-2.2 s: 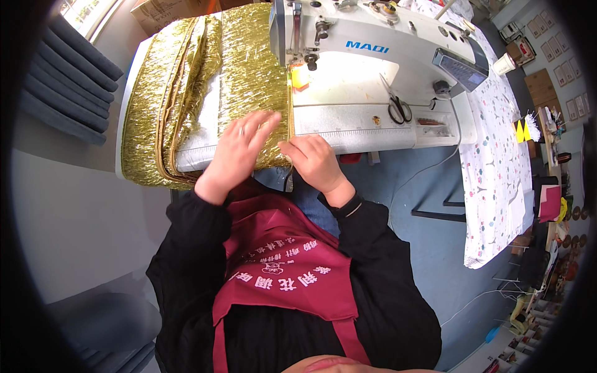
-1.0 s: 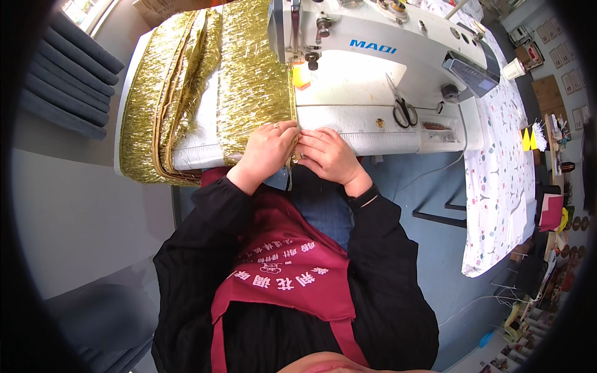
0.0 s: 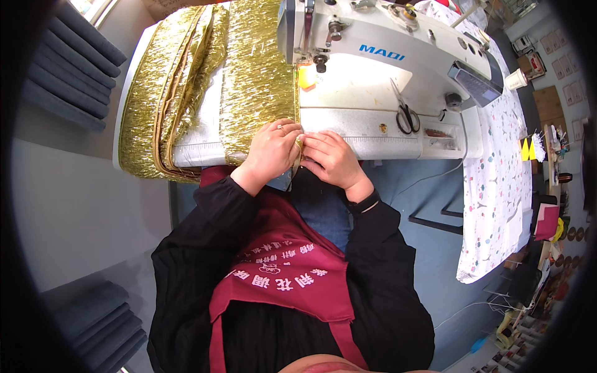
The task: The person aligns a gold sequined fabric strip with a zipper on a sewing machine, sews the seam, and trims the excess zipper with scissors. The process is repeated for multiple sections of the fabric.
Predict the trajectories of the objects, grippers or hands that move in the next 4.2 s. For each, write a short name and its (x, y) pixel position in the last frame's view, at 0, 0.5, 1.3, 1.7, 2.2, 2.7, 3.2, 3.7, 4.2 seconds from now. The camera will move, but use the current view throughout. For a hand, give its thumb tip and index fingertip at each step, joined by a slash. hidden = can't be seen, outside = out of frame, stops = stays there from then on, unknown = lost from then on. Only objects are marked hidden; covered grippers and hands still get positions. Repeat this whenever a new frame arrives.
gold tinsel fringe strip: (260, 79) (260, 74) (260, 61) (261, 69) (263, 74) (263, 71) (262, 68) (258, 53) (258, 50)
narrow gold ribbon: (298, 142) (299, 139) (293, 128) (295, 138) (299, 143) (299, 142) (299, 139) (294, 135) (294, 132)
left hand: (299, 142)/(300, 132) (300, 124)/(303, 115) (292, 104)/(294, 91) (297, 131)/(301, 117) (299, 140)/(303, 122) (299, 140)/(303, 124) (297, 126)/(302, 114) (296, 102)/(299, 96) (294, 99)/(296, 86)
right hand: (304, 163)/(302, 148) (306, 145)/(304, 134) (309, 113)/(305, 98) (314, 129)/(303, 116) (313, 135)/(308, 126) (316, 135)/(307, 126) (314, 131)/(305, 118) (305, 113)/(303, 98) (303, 106)/(301, 90)

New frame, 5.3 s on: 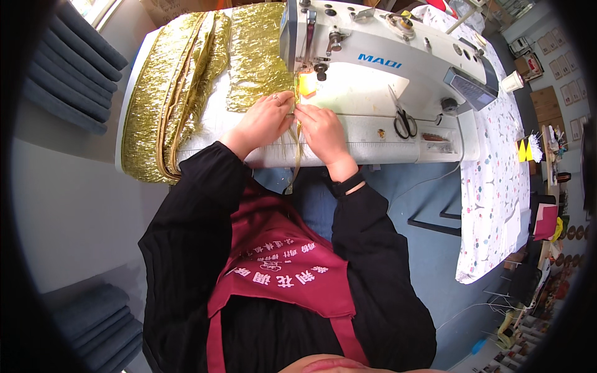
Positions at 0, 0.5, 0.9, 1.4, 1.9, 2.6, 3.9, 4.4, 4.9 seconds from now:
gold tinsel fringe strip: (258, 58) (260, 55) (258, 51) (257, 47) (256, 39) (253, 27) (196, 47) (178, 82) (193, 84)
narrow gold ribbon: (298, 138) (298, 135) (298, 137) (299, 135) (300, 133) (302, 129) (268, 112) (270, 139) (288, 144)
left hand: (290, 120)/(292, 102) (289, 117)/(293, 100) (283, 108)/(291, 92) (279, 99)/(291, 83) (279, 91)/(289, 80) (295, 68)/(307, 61) (194, 75)/(198, 70) (156, 141)/(158, 138) (192, 151)/(189, 150)
right hand: (301, 124)/(297, 113) (301, 124)/(297, 115) (303, 124)/(298, 116) (304, 124)/(299, 115) (303, 126)/(298, 115) (304, 127)/(299, 114) (337, 158)/(337, 157) (404, 149)/(404, 150) (394, 145)/(396, 144)

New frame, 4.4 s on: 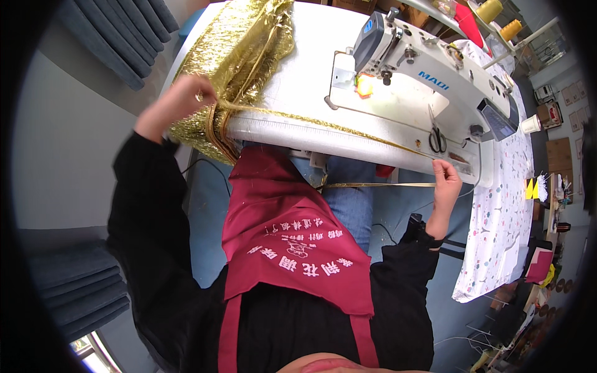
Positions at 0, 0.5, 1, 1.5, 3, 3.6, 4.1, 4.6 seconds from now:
gold tinsel fringe strip: (252, 51) (258, 59) (256, 55) (256, 54) (273, 50) stops
narrow gold ribbon: (328, 125) (334, 136) (336, 138) (338, 139) (332, 116) (341, 114) (343, 106) (339, 112)
black-handled scissors: (436, 132) (436, 132) (436, 132) (436, 132) (436, 132) (432, 132) (362, 190) (359, 184)
left hand: (211, 101)/(213, 99) (239, 123)/(235, 121) (230, 121)/(227, 120) (229, 122)/(225, 121) (346, 161)/(347, 159) (349, 146)/(348, 151) (353, 141)/(350, 145) (353, 150)/(350, 154)
right hand: (435, 160)/(434, 161) (424, 158)/(425, 158) (417, 159)/(419, 157) (422, 162)/(424, 161) (351, 161)/(354, 160) (428, 141)/(435, 144) (357, 203)/(352, 204) (348, 194)/(356, 196)

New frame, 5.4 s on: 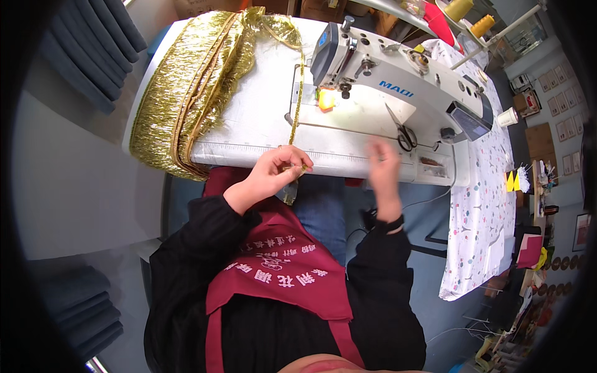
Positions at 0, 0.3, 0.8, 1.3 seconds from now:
narrow gold ribbon: (295, 126) (288, 135) (300, 209) (325, 182)
left hand: (300, 169)/(297, 173) (291, 187)/(286, 191) (271, 77)/(266, 79) (292, 12)/(291, 8)
right hand: (380, 145)/(381, 140) (314, 171)/(305, 188) (312, 205)/(312, 213) (335, 180)/(334, 189)

